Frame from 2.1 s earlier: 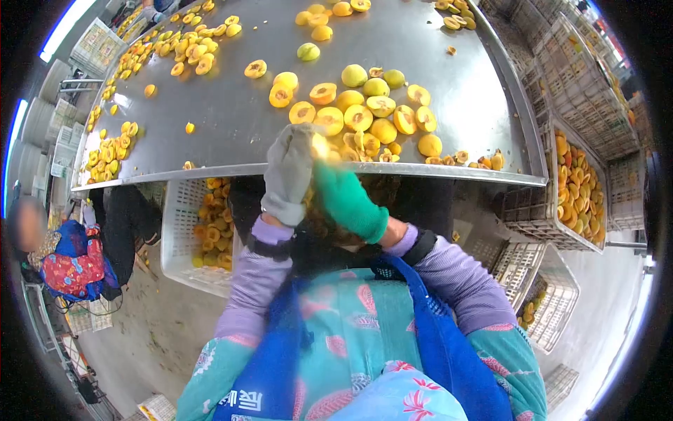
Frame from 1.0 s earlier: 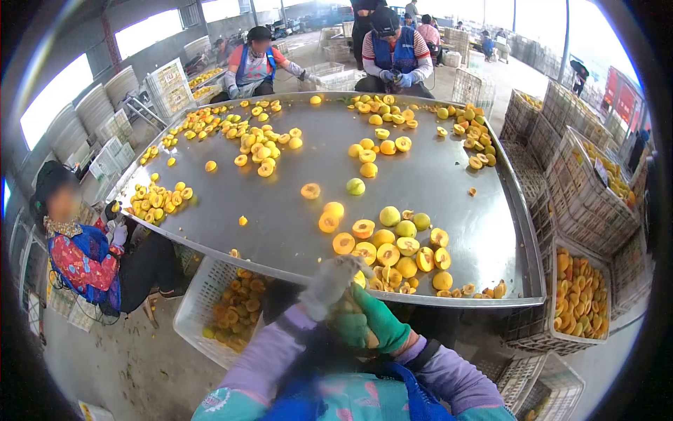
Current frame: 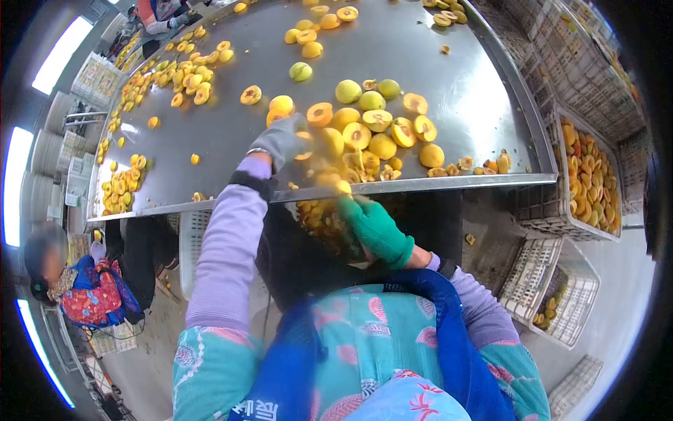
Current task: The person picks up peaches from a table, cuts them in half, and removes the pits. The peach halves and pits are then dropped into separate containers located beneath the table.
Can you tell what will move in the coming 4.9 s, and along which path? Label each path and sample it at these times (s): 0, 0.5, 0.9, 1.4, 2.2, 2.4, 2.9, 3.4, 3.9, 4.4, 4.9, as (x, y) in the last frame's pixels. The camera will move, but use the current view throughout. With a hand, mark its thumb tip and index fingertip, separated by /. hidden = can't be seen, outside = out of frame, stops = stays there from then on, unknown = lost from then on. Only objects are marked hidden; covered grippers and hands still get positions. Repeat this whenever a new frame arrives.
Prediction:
wooden-handled pitting knife: (355, 226) (361, 226) (331, 218) (337, 235) (334, 235) (342, 227) (340, 228) (354, 232) (320, 172) (330, 193) (337, 221)
yellow peach half: (302, 144) (312, 181) (317, 178) (326, 173) (333, 175) (334, 172) (334, 181) hidden hidden hidden hidden
yellow peach half: (277, 118) (277, 118) (277, 118) (277, 118) (277, 118) (277, 118) (277, 118) (277, 118) (301, 159) (323, 174) (285, 196)
left hand: (311, 141)/(305, 129) (306, 162)/(317, 157) (302, 162)/(319, 162) (319, 157)/(329, 160) (333, 157)/(335, 167) (325, 154)/(334, 161) (342, 169)/(344, 177) (221, 168)/(219, 171) (298, 143)/(311, 144) (312, 153)/(326, 163) (278, 183)/(288, 182)
right hand: (343, 198)/(342, 217) (350, 191)/(338, 213) (325, 212)/(325, 193) (325, 190)/(321, 214) (337, 179)/(321, 209) (339, 172)/(328, 198) (331, 180)/(322, 206) (342, 202)/(339, 229) (320, 179)/(325, 174) (322, 213)/(321, 191) (330, 191)/(332, 221)

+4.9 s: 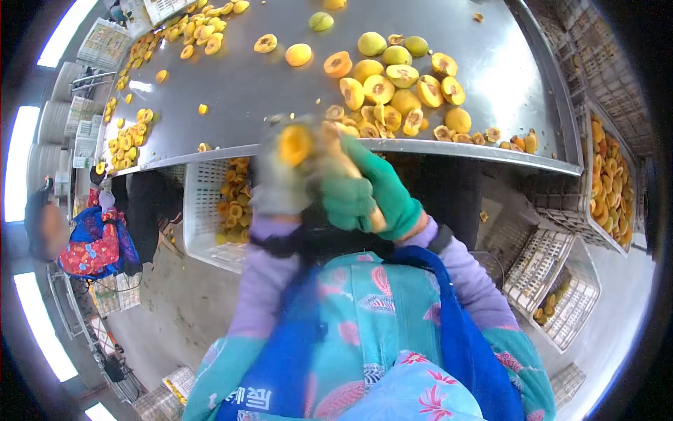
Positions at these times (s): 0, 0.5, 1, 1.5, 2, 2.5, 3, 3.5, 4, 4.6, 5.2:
wooden-handled pitting knife: (351, 174) (386, 162) (361, 163) (348, 138) (357, 159) (365, 182) (367, 183) (366, 125) hidden hidden hidden
orange peach half: (338, 64) (335, 75) (328, 111) (339, 121) (349, 117) (369, 127) hidden hidden hidden hidden hidden
yellow peach half: (351, 93) (351, 93) (351, 93) (351, 93) (351, 93) (351, 93) (351, 93) (344, 105) (353, 124) (402, 113) (404, 107)
left hand: (287, 129)/(298, 128) (330, 77)/(341, 65) (322, 104)/(342, 97) (319, 101)/(334, 98) (335, 99)/(348, 99) (373, 113)/(380, 110) (227, 148)/(217, 140) (347, 81)/(356, 89) (335, 104)/(352, 105) (475, 91)/(472, 86) (461, 93)/(454, 78)
right hand: (346, 139)/(346, 173) (386, 131)/(376, 158) (345, 131)/(351, 111) (344, 153)/(348, 141) (352, 157)/(349, 135) (366, 131)/(352, 162) (362, 147)/(350, 168) (365, 134)/(373, 140) (344, 179)/(341, 160) (370, 108)/(358, 121) (446, 158)/(457, 205)

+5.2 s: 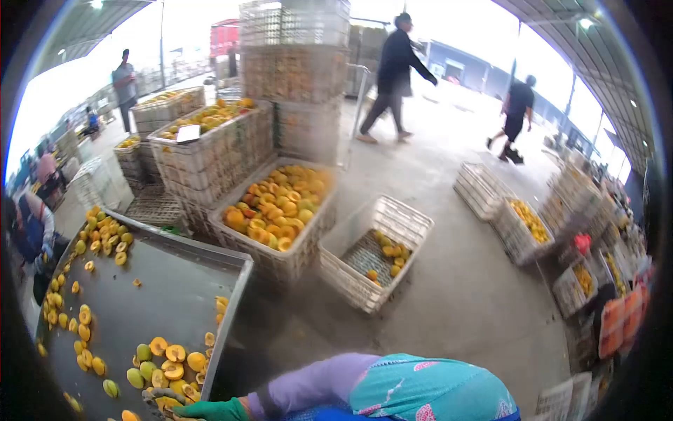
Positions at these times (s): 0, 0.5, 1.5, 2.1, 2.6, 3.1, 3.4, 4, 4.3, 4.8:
right hand: (175, 416)/(198, 420) outside outside outside outside outside outside outside outside outside

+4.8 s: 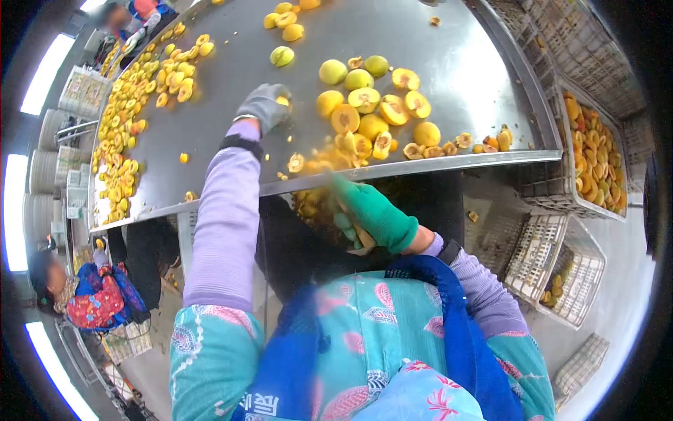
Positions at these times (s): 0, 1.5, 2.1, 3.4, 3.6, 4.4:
wooden-handled pitting knife: (352, 221) hidden hidden (356, 227) (360, 225) (333, 165)
yellow peach half: (330, 103) (330, 103) (295, 130) hidden hidden hidden
yellow peach half: (345, 118) (345, 118) (345, 118) (345, 118) (345, 118) (326, 148)
left hand: (289, 104)/(286, 90) (210, 183)/(204, 175) (290, 120)/(308, 109) (223, 192)/(229, 190) (310, 124)/(300, 107) (306, 127)/(326, 132)
right hand: (333, 179)/(335, 204) (339, 177)/(338, 212) (346, 170)/(349, 173) (342, 192)/(339, 219) (349, 187)/(342, 212) (336, 185)/(327, 161)

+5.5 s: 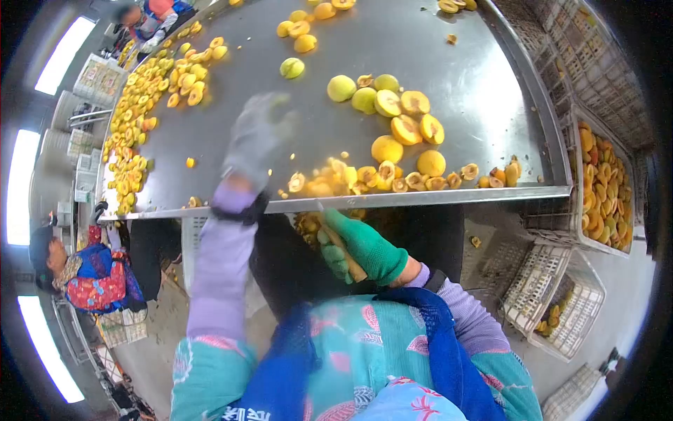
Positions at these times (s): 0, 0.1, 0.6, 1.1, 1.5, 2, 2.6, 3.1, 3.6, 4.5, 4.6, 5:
wooden-handled pitting knife: (339, 244) (353, 238) (327, 161) (338, 203) (325, 194) (335, 188) (337, 188) (341, 244) hidden hidden hidden hidden
greenish-yellow peach half: (341, 87) (341, 87) (307, 151) (307, 175) (314, 178) (319, 178) (327, 182) (341, 174) hidden hidden hidden hidden
yellow peach half: (388, 102) (388, 102) (388, 102) (388, 102) (388, 102) (388, 102) (388, 102) (388, 102) (388, 102) (346, 134) (340, 139) (315, 159)
left hand: (291, 121)/(281, 102) (341, 95)/(340, 71) (284, 130)/(314, 129) (292, 167)/(310, 159) (292, 167)/(309, 154) (316, 173)/(329, 162) (326, 164)/(338, 163) (336, 165)/(345, 172) (296, 199)/(298, 204) (365, 95)/(356, 83) (391, 102)/(383, 87) (292, 140)/(321, 132)
right hand: (330, 210)/(327, 239) (345, 198)/(341, 228) (331, 181)/(325, 165) (332, 177)/(332, 172) (327, 216)/(322, 197) (338, 212)/(329, 191) (335, 208)/(330, 196) (333, 189)/(323, 216) (289, 223)/(289, 251) (349, 225)/(346, 247) (370, 213)/(363, 226) (330, 191)/(335, 176)

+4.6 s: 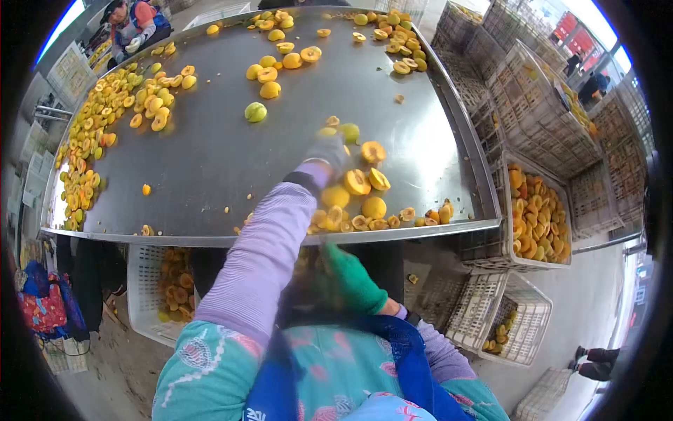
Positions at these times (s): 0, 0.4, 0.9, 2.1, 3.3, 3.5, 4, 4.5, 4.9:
wooden-handled pitting knife: hidden hidden hidden hidden (306, 297) (331, 298) (297, 223) (294, 288) (280, 280)
yellow peach half: (300, 184) (281, 200) (274, 224) (295, 222) hidden hidden hidden hidden hidden
yellow peach half: (335, 197) (335, 197) (335, 197) (335, 197) (335, 197) (338, 186) (284, 216) (290, 215) (260, 225)
left hand: (345, 155)/(339, 141) (267, 179)/(289, 176) (263, 211)/(275, 200) (296, 209)/(301, 211) (271, 202)/(259, 183) (340, 191)/(338, 177) (274, 198)/(296, 200) (286, 198)/(300, 210) (240, 214)/(262, 216)
right hand: (325, 248)/(318, 260) (295, 227)/(298, 214) (290, 241)/(287, 226) (284, 234)/(272, 250) (291, 269)/(292, 291) (319, 259)/(316, 279) (296, 243)/(290, 225) (287, 237)/(280, 248) (277, 244)/(273, 274)

